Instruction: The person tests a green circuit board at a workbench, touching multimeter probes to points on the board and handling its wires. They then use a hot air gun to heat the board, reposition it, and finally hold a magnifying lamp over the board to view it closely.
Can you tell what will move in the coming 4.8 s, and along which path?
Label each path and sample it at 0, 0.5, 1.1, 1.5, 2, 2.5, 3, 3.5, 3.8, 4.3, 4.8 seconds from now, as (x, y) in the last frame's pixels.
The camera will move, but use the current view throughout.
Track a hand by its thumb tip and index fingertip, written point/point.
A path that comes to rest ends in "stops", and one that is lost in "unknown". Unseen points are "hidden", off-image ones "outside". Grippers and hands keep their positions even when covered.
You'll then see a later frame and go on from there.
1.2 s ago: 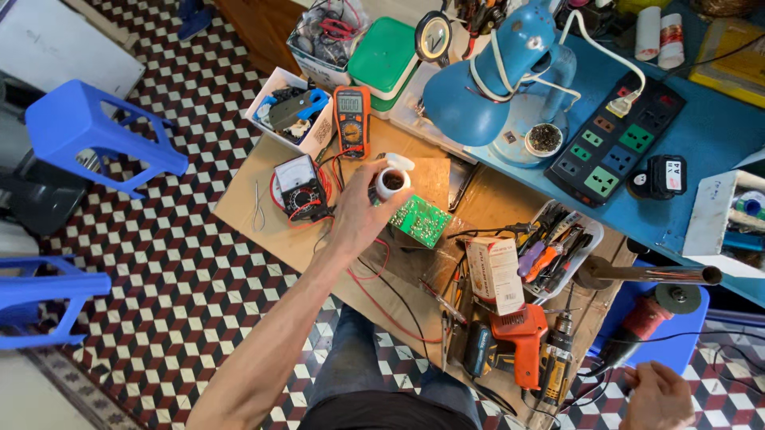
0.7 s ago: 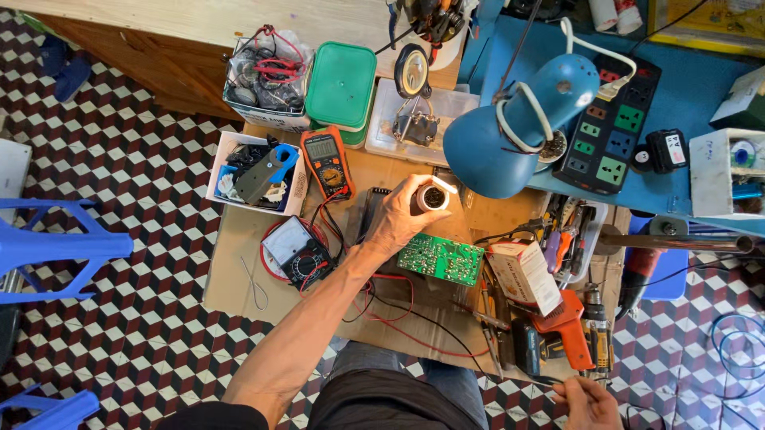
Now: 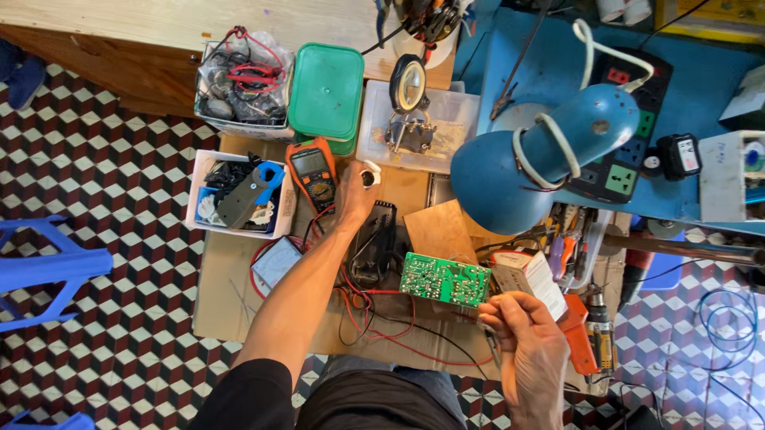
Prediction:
magnifying glass with helping-hands stand: (409, 105) (409, 105) (409, 105) (409, 105) (409, 105) (409, 105) (313, 141) (518, 323) (526, 316) (473, 302) (475, 298)
tiny electronic component: hidden (461, 228) (458, 219) (450, 217) (413, 209) hidden hidden hidden hidden hidden hidden
left hand: (379, 179)/(367, 163) (446, 243)/(451, 232) (443, 221)/(450, 219) (438, 221)/(445, 219) (403, 216)/(402, 214) (339, 210)/(351, 212) (279, 249)/(297, 246) (432, 250)/(439, 248) (448, 251)/(455, 252) (456, 256)/(456, 257) (462, 262)/(458, 259)
right hand: (512, 302)/(506, 296) (479, 230)/(472, 234) (473, 221)/(462, 221) (463, 223)/(454, 217) (421, 212)/(417, 212) (422, 148)/(428, 138) (349, 147)/(337, 125) (517, 361)/(515, 344) (524, 342)/(513, 324) (469, 338)/(477, 317) (471, 334)/(478, 314)

